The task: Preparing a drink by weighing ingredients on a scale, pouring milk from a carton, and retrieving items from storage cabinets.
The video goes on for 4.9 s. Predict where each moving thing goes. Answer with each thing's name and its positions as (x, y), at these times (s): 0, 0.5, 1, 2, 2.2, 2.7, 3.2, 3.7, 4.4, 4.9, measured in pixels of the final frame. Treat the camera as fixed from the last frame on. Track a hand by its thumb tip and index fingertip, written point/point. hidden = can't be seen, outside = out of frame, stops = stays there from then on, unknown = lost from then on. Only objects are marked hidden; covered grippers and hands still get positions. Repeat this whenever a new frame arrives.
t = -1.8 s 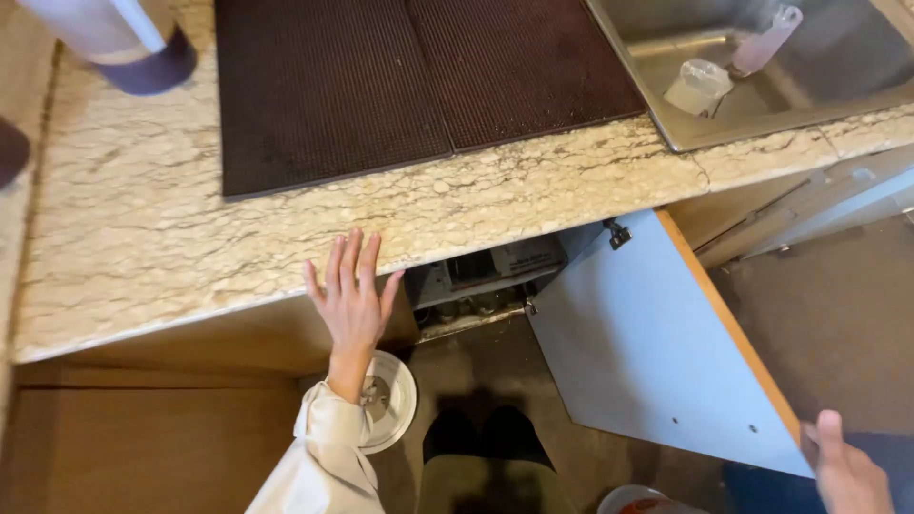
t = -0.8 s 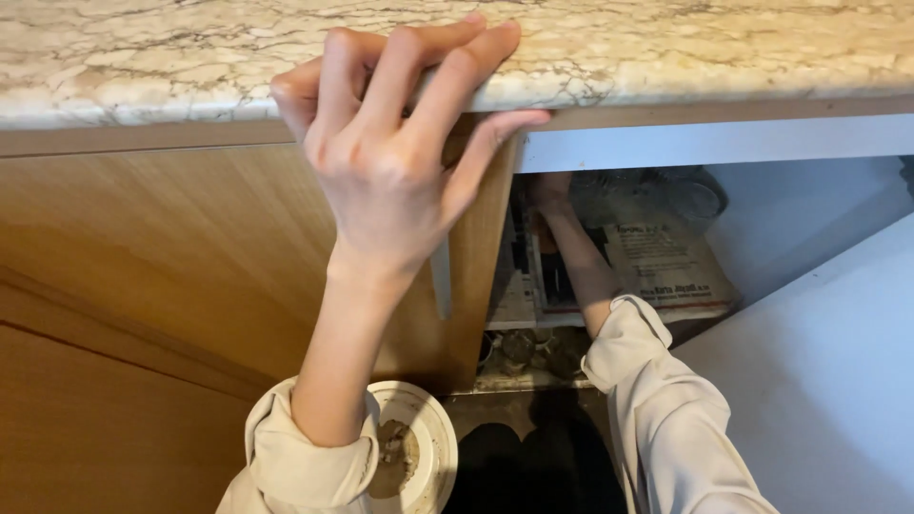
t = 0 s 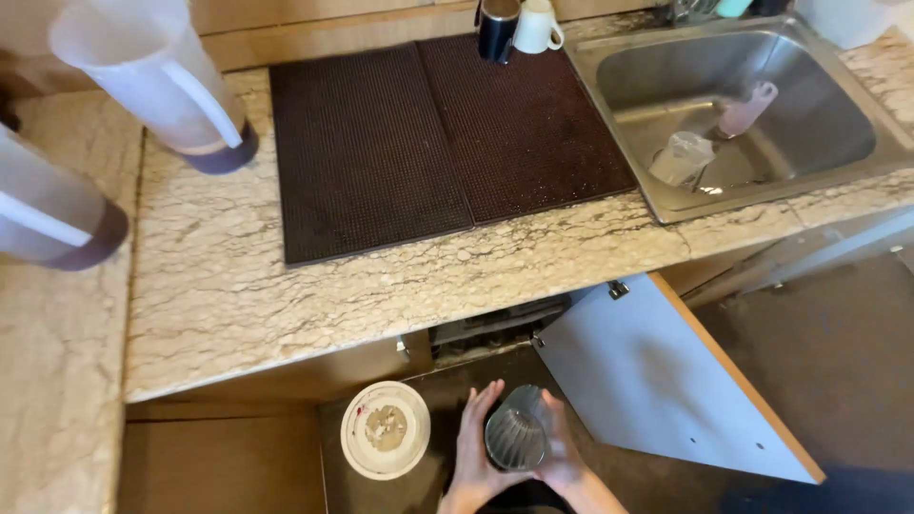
wooden cabinet door with white inner face: (664, 383) (645, 384) (585, 420) outside outside outside hidden hidden hidden hidden
ribbed drinking glass: (518, 431) outside outside outside outside outside stops
plastic pitcher covered with cling film: (50, 211) (50, 211) (50, 211) (50, 211) (50, 211) (50, 211) (59, 192) outside outside outside
left hand: (537, 480)/(491, 390) outside outside outside outside outside outside unknown
right hand: (539, 407)/(513, 399) (702, 399)/(760, 399) (585, 391)/(595, 380) outside outside (178, 207)/(205, 206) (96, 165)/(135, 193) outside/(80, 450) outside outside

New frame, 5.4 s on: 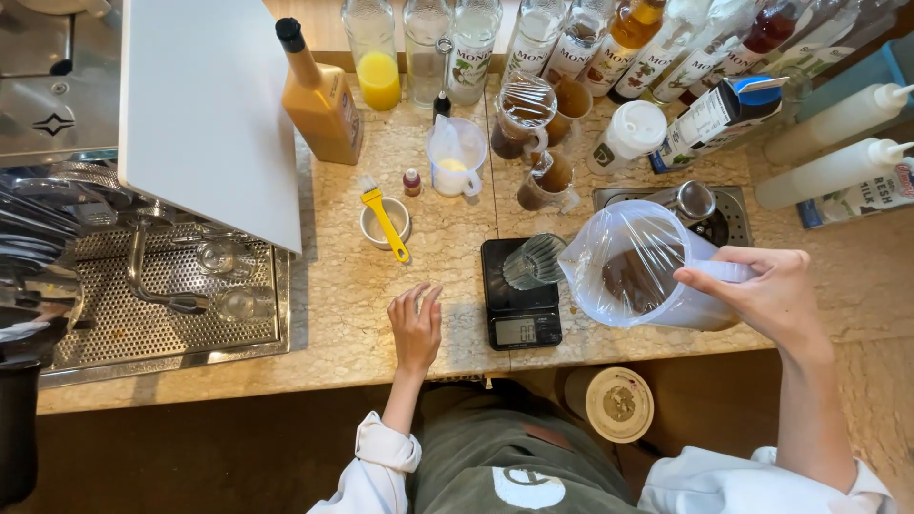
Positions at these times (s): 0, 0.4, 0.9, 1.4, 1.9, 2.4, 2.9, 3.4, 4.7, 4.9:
right hand: (679, 275)/(705, 287) (677, 274)/(717, 289) (673, 271)/(720, 281) (674, 269)/(728, 284) (679, 269)/(728, 282) (682, 270)/(729, 281) (684, 271)/(724, 268) stops

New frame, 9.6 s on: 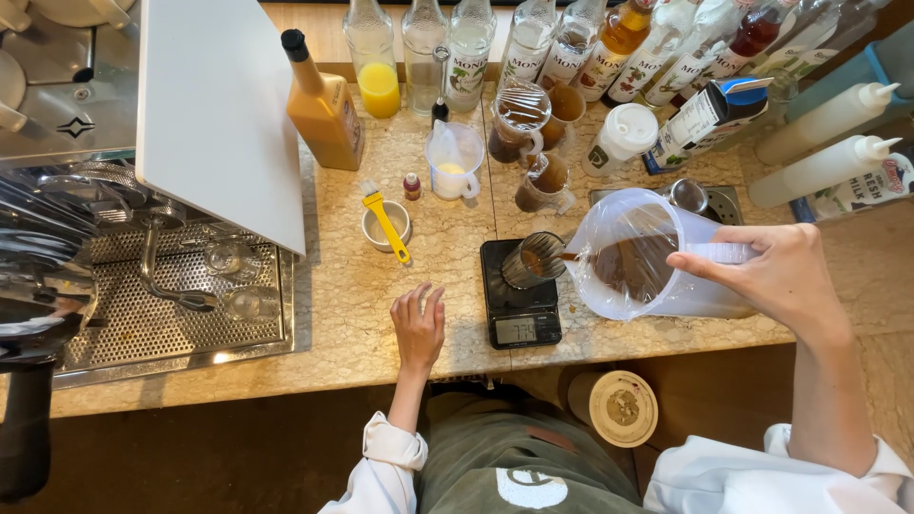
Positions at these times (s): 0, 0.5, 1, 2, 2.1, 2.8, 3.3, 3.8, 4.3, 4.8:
ribbed drinking glass: (534, 261) (534, 261) (534, 261) (502, 267) (497, 266) (643, 336) outside outside outside outside
plastic pitcher covered with cling film: (650, 256) (648, 255) (689, 275) outside outside outside hidden hidden hidden hidden
left hand: (440, 302)/(440, 287) (441, 302)/(440, 287) (443, 306)/(445, 290) (521, 286)/(463, 265) (516, 281)/(464, 260) (642, 360)/(646, 315) outside outside outside outside
right hand: (677, 262)/(711, 255) (678, 259)/(721, 265) (792, 288)/(768, 327) outside outside outside outside outside outside outside

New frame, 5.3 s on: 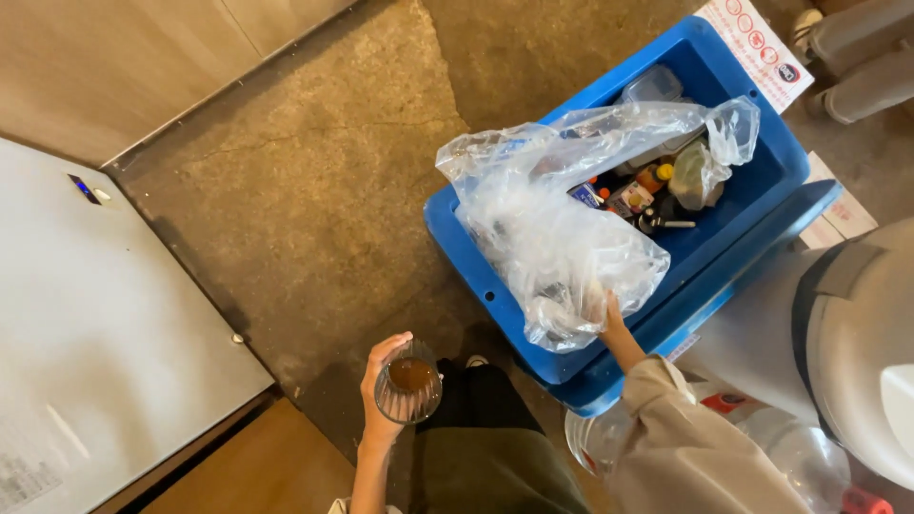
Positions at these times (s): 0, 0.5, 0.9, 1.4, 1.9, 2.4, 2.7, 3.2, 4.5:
ribbed drinking glass: (408, 385) (420, 374) (421, 358) (442, 361) (513, 359) (532, 357) (532, 358) (548, 360) (602, 349)
metal ice scoop: (568, 300) (566, 298) (577, 292) (604, 320) (720, 374) (821, 444) outside hidden hidden
left hand: (436, 378)/(404, 340) (446, 368)/(419, 328) (440, 349)/(415, 311) (459, 354)/(442, 314) (525, 369)/(507, 322) (530, 373)/(531, 324) (533, 373)/(530, 323) (552, 362)/(542, 325) (617, 369)/(602, 308)
right hand: (589, 292)/(587, 289) (586, 280)/(575, 277) (557, 272)/(552, 257) (608, 314)/(601, 304) (687, 357)/(682, 336) (691, 371)/(667, 349) (713, 378)/(679, 351) (757, 392)/(726, 353) (899, 434)/(862, 386)

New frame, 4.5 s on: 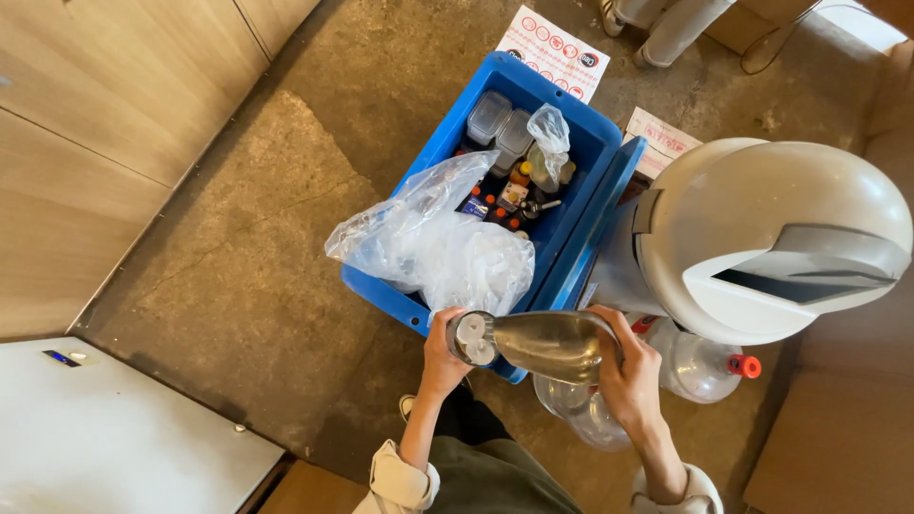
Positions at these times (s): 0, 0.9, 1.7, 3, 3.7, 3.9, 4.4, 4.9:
ribbed drinking glass: (473, 338) (436, 327) (782, 504) outside outside stops
metal ice scoop: (550, 346) (500, 288) (609, 373) hidden hidden hidden hidden hidden
left hand: (489, 347)/(464, 311) (445, 339)/(426, 305) (702, 501)/(731, 449) outside outside outside outside outside
right hand: (606, 334)/(584, 314) (488, 300)/(515, 297) outside outside outside outside outside outside

